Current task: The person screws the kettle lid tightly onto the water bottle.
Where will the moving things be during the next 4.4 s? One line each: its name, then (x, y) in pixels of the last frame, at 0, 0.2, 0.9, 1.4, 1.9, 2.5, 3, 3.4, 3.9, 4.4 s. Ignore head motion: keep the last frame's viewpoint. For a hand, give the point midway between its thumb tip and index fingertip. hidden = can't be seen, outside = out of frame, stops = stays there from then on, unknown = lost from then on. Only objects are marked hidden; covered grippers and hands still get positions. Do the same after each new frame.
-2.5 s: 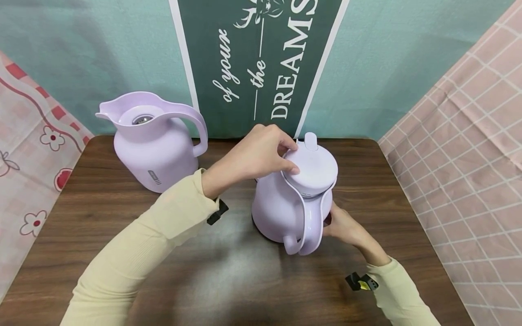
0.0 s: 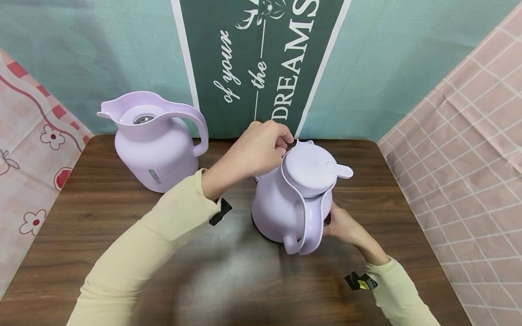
left hand: (293, 145) (293, 150) (296, 151) (299, 150) (296, 153) (302, 144) (297, 149) (301, 145) (299, 140) (281, 154)

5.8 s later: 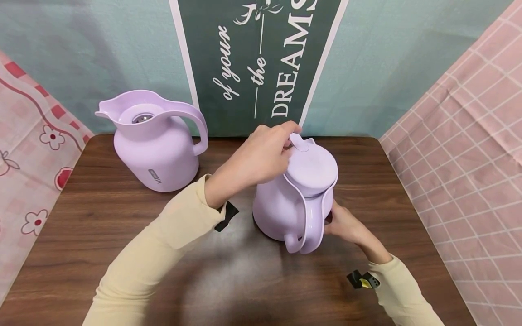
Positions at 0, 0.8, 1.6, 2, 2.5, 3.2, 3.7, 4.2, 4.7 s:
left hand: (300, 139) (304, 140) (300, 144) (303, 143) (302, 143) (304, 148) (302, 142) (304, 164) (305, 175)

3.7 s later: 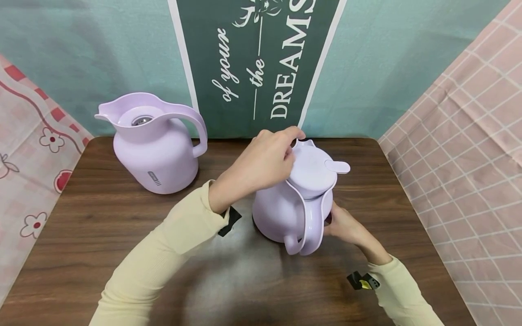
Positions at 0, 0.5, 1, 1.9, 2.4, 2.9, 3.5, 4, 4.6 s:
left hand: (301, 144) (303, 165) (305, 176) (307, 171) (306, 175) (302, 169) (304, 176) (297, 173) (296, 177)

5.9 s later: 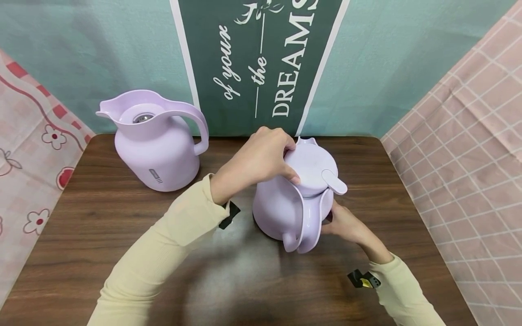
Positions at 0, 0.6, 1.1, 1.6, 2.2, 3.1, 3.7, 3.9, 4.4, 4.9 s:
left hand: (301, 172) (293, 165) (264, 174) (257, 193) (260, 202) (263, 203) (265, 205) (266, 206) (268, 207) (274, 205)
right hand: (321, 216) (322, 219) (330, 228) (321, 246) (303, 256) (301, 257) (303, 256) (303, 256) (304, 253) (313, 248)

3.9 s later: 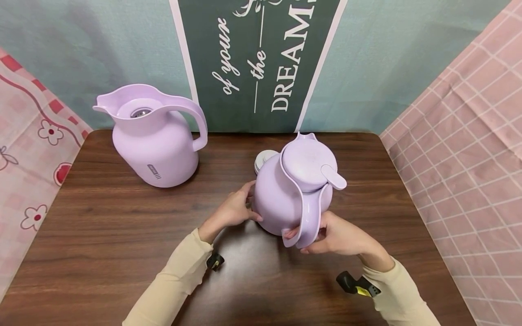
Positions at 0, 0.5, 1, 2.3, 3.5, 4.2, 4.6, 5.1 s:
lilac thermos kettle: (291, 197) (292, 195) (298, 193) (319, 179) (333, 163) (335, 162) stops
lilac kettle lid with lever: (310, 162) (311, 160) (318, 157) (340, 145) (355, 128) (357, 127) stops
left hand: (265, 200) (266, 201) (273, 199) (291, 189) (304, 176) (306, 175) stops
right hand: (301, 248) (302, 246) (311, 241) (336, 224) (357, 208) (355, 207) stops

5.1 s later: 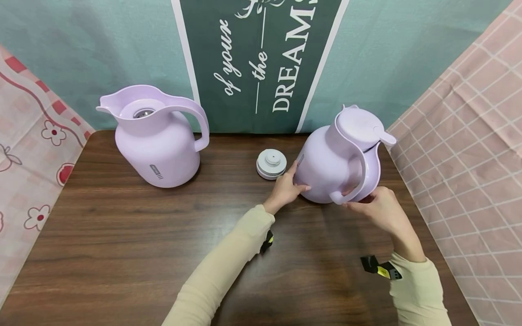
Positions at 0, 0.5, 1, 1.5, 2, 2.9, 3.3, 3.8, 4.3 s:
lilac thermos kettle: (338, 160) (339, 158) (341, 156) (340, 151) (341, 145) (341, 140) stops
lilac kettle lid with lever: (360, 126) (362, 124) (363, 119) (363, 115) (364, 107) (364, 102) stops
left hand: (309, 173) (310, 170) (310, 169) (310, 179) (308, 191) (287, 202) (278, 203) (265, 199) (249, 189)
right hand: (357, 205) (358, 201) (363, 198) (362, 191) (365, 180) (365, 173) (365, 173) (364, 178) (353, 191)

